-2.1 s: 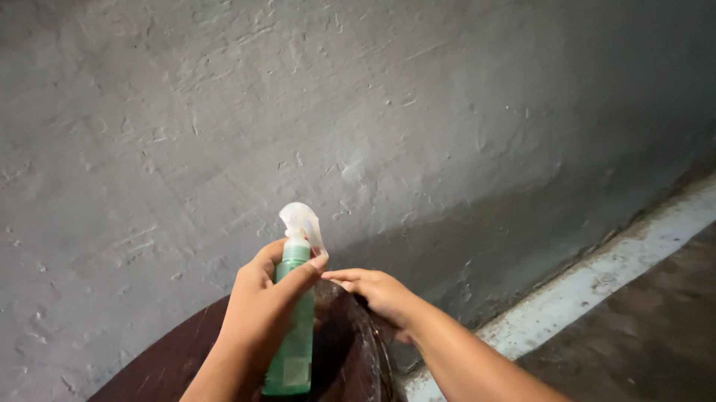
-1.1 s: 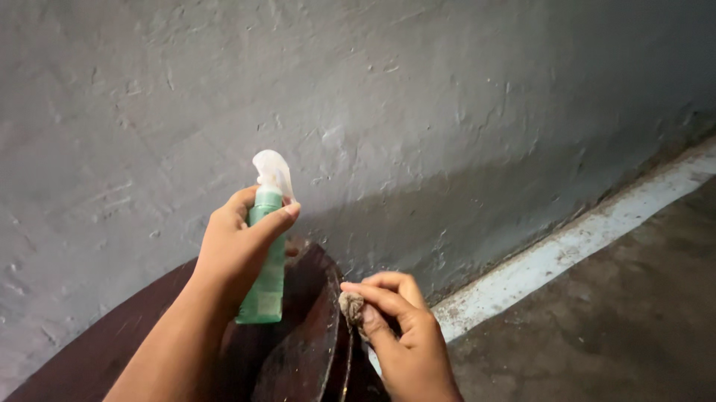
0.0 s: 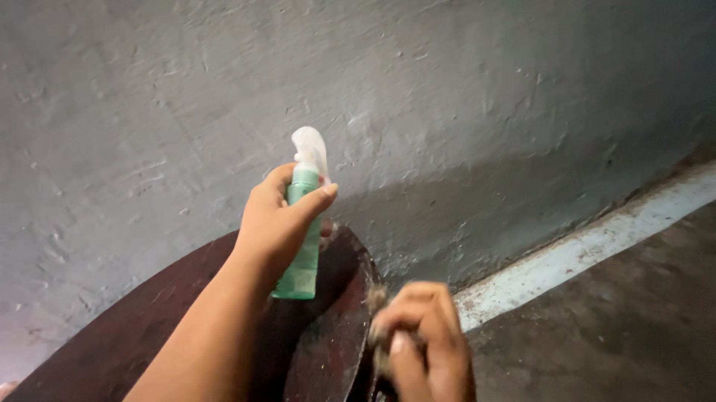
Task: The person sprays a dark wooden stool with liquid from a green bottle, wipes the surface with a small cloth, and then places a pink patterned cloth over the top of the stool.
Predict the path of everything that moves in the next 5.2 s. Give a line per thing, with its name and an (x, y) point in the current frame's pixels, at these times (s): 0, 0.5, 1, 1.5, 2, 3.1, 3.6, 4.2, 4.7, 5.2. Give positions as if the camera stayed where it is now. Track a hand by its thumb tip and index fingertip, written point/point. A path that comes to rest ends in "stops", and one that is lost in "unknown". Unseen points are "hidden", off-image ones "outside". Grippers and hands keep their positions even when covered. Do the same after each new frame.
green spray bottle: (302, 216) (301, 218) (298, 218) (299, 217) (284, 314) outside outside outside outside outside
small grey-brown rag: (379, 324) (382, 324) (359, 369) (362, 356) outside (380, 397) outside outside outside outside
left hand: (332, 191)/(321, 180) (334, 196)/(318, 178) (331, 196)/(316, 181) (330, 196)/(314, 177) (335, 307)/(318, 232) outside outside outside outside outside
right hand: (397, 334)/(388, 323) (396, 348)/(388, 344) (363, 390)/(372, 393) (369, 385)/(386, 371) outside (378, 375)/(380, 366) outside outside outside/(139, 363) outside/(86, 292)

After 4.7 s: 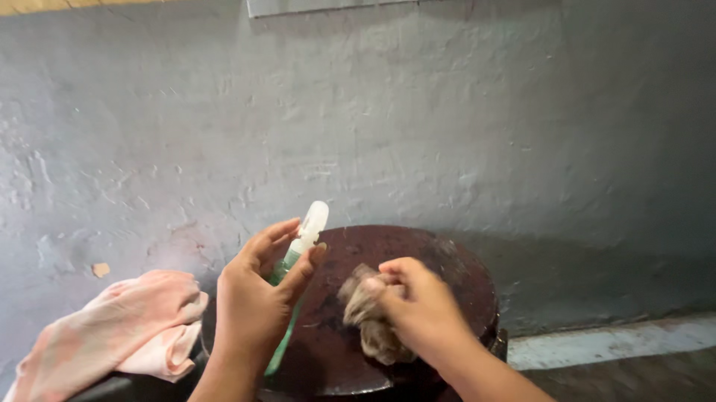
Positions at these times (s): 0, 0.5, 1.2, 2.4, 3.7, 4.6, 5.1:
green spray bottle: (291, 285) (378, 254) (402, 288) (413, 308) (417, 259) (401, 220) (408, 219)
small grey-brown rag: (376, 318) (373, 329) (251, 297) (265, 293) (346, 307) (290, 309) (367, 253)
left hand: (316, 256)/(298, 227) (370, 203)/(330, 189) (274, 289)/(258, 287) (278, 294)/(257, 279) (348, 318)/(356, 302) (290, 318)/(297, 294) (369, 264)/(373, 254)
right hand: (374, 280)/(384, 260) (367, 267)/(378, 215) (379, 264)/(360, 260) (380, 268)/(375, 306) (411, 225)/(409, 228) (375, 250)/(396, 232) (385, 246)/(410, 234)

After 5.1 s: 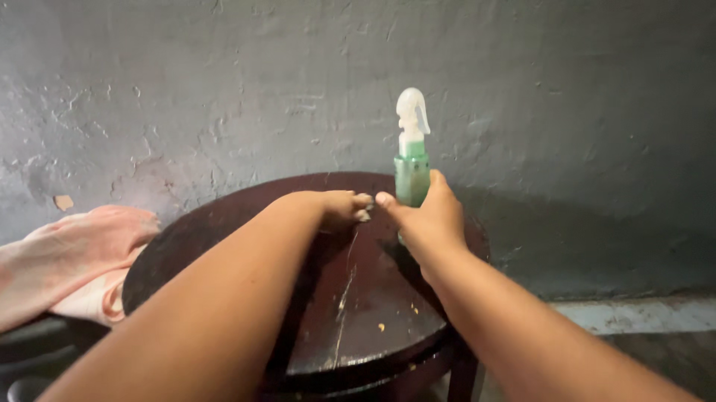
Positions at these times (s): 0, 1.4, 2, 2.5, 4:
green spray bottle: (412, 170) (409, 183) (408, 177) (394, 181) (441, 169)
small grey-brown rag: (362, 209) (368, 191) (339, 187) (364, 181) (351, 256)
left hand: (365, 221)/(370, 211) (379, 209)/(379, 191) (359, 197)/(349, 184) (377, 198)/(385, 187) (333, 284)/(358, 258)
right hand: (381, 199)/(412, 188) (402, 178)/(413, 195) (395, 174)/(419, 174) (384, 185)/(407, 173) (421, 191)/(446, 185)

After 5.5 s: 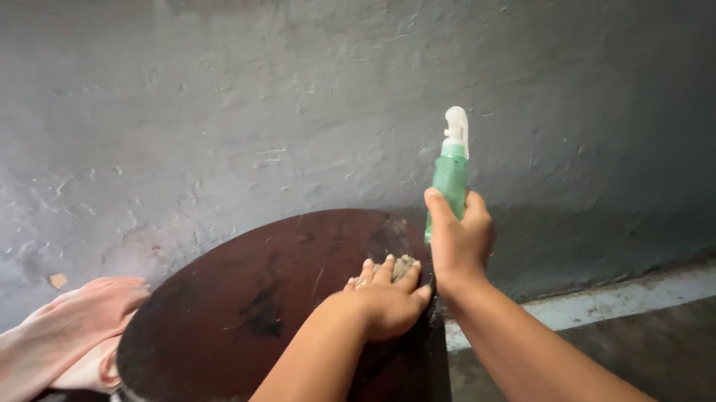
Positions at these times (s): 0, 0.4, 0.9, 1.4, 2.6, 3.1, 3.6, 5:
green spray bottle: (450, 181) (478, 174) (475, 166) (451, 185) (399, 203) (348, 224) (352, 223) (328, 234)
small grey-brown rag: (401, 269) (403, 216) (432, 239) (393, 212) (332, 256) (345, 309) (232, 347) (202, 282)
left hand: (428, 291)/(415, 262) (425, 222)/(413, 210) (441, 256)/(449, 240) (393, 224)/(403, 213) (331, 272)/(337, 250) (351, 343)/(362, 313) (208, 375)/(239, 335) (198, 297)/(208, 279)
right hand: (432, 190)/(442, 196) (461, 191)/(467, 191) (464, 179)/(462, 179) (442, 199)/(440, 200) (385, 215)/(387, 224) (341, 245)/(353, 223) (343, 241)/(352, 232) (325, 246)/(336, 242)

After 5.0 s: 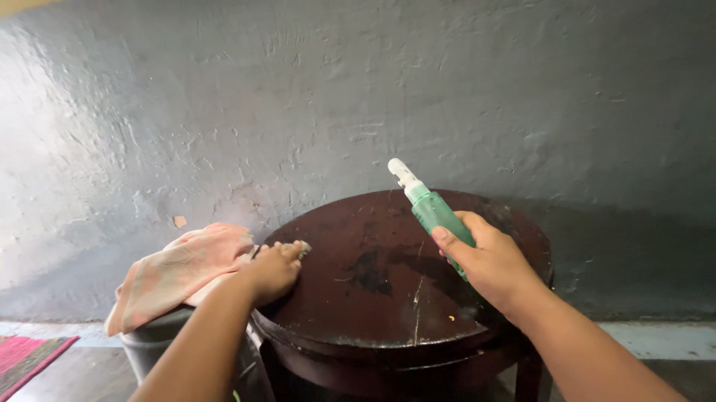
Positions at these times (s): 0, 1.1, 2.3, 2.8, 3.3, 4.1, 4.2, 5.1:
green spray bottle: (435, 219) (459, 213) (348, 370) outside outside outside outside outside
small grey-brown rag: (296, 249) (390, 264) (248, 401) outside outside hidden hidden hidden
left hand: (293, 262)/(301, 247) (382, 274)/(384, 250) outside/(232, 356) outside outside outside outside outside
right hand: (434, 230)/(438, 228) (456, 230)/(467, 214) outside/(341, 330) outside outside outside outside outside

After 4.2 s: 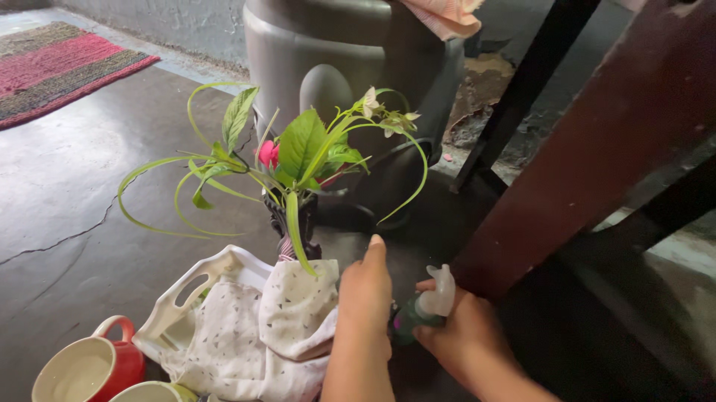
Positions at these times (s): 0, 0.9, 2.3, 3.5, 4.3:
green spray bottle: (421, 309) (419, 338) hidden hidden hidden
pink patterned cloth: (442, 17) (442, 17) (442, 17) outside outside
left hand: (375, 240)/(387, 268) (375, 269)/(383, 277) outside outside outside
right hand: (415, 330)/(422, 291) (467, 311)/(457, 287) outside outside outside

